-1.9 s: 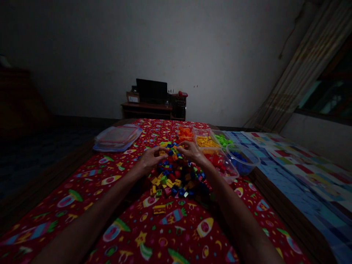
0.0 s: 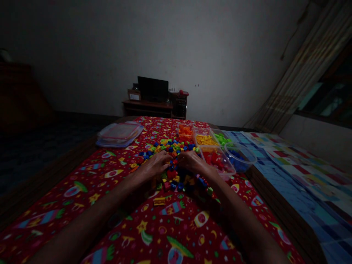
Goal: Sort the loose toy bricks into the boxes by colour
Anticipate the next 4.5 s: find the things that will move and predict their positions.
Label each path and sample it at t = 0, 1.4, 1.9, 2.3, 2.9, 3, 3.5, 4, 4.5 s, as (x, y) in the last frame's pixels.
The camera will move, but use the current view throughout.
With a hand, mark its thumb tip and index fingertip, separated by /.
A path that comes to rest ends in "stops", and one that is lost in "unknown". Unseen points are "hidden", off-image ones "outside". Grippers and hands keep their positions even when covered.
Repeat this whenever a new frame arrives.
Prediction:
pile of mixed toy bricks: (173, 167) (178, 167) (168, 162) (166, 161) (171, 165) stops
left hand: (168, 164)/(173, 161) (169, 151)/(172, 147) (192, 191)/(199, 185) (185, 180)/(190, 177) (162, 154)/(163, 155) (161, 153)/(161, 155) (159, 151)/(157, 158) stops
right hand: (181, 164)/(178, 164) (201, 135)/(200, 135) (201, 136)/(196, 137) (196, 140)/(191, 142) unknown

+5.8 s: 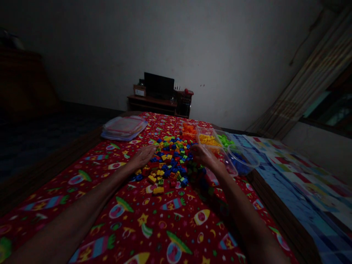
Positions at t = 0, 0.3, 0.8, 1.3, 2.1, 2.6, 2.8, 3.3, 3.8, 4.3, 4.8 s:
right hand: (195, 155)/(192, 156) (197, 154)/(195, 155) (197, 157)/(193, 157) (203, 154)/(196, 151) (195, 155)/(191, 155) (200, 152)/(192, 151) (201, 150)/(193, 149) (211, 142)/(204, 138) (202, 150)/(197, 149) (195, 157)/(192, 156) (198, 151)/(195, 153)

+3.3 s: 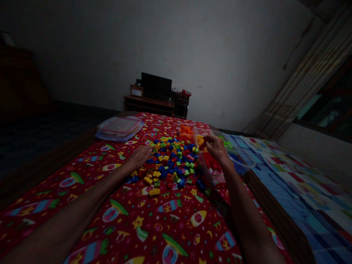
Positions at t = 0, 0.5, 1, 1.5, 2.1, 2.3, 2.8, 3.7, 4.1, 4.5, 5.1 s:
left hand: (153, 149)/(156, 148) (153, 149)/(156, 148) (154, 150)/(156, 148) (153, 149)/(156, 148) (155, 150)/(154, 152) (153, 165)/(152, 164) (165, 162)/(168, 152) (158, 160)/(157, 157) (153, 166)/(155, 162) (156, 158)/(156, 156) (164, 158)/(164, 157)
right hand: (208, 143)/(201, 139) (199, 150)/(194, 150) (192, 158)/(189, 157) (195, 152)/(192, 154) (203, 147)/(201, 149) (189, 153)/(188, 157) (174, 159)/(171, 154) (212, 147)/(209, 146) (202, 147)/(199, 150) (181, 163)/(175, 162) (180, 163)/(178, 163)

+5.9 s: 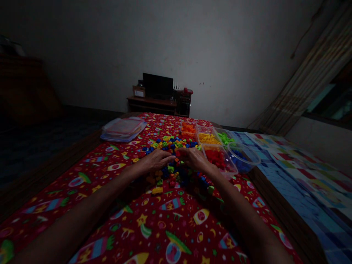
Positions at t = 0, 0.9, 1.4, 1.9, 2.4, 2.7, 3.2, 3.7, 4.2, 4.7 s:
right hand: (182, 157)/(178, 153) (205, 143)/(204, 143) (200, 149)/(198, 150) (154, 189)/(149, 174) (179, 161)/(174, 156) (191, 153)/(184, 153) (189, 156)/(186, 156) (188, 158)/(185, 156) stops

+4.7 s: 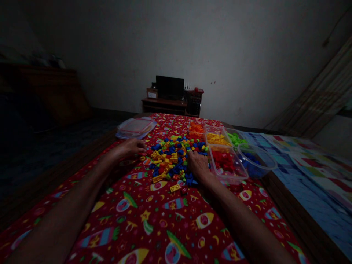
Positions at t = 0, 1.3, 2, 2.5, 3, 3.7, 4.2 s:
orange toy brick: hidden hidden hidden (184, 140) (193, 124) hidden hidden

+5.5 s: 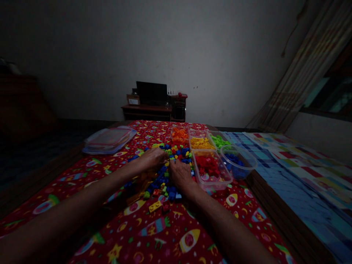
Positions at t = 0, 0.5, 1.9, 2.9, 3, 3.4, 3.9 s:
orange toy brick: hidden (165, 147) (169, 152) (188, 137) hidden hidden hidden
left hand: (163, 161)/(166, 163) (169, 154)/(169, 146) (169, 156)/(171, 155) (191, 138)/(192, 137) (179, 145)/(181, 145) (145, 174)/(150, 168) (149, 166)/(150, 165)
right hand: (173, 167)/(171, 166) (173, 167)/(171, 166) (177, 165)/(175, 162) (178, 170)/(176, 161) (180, 169)/(177, 159) stops

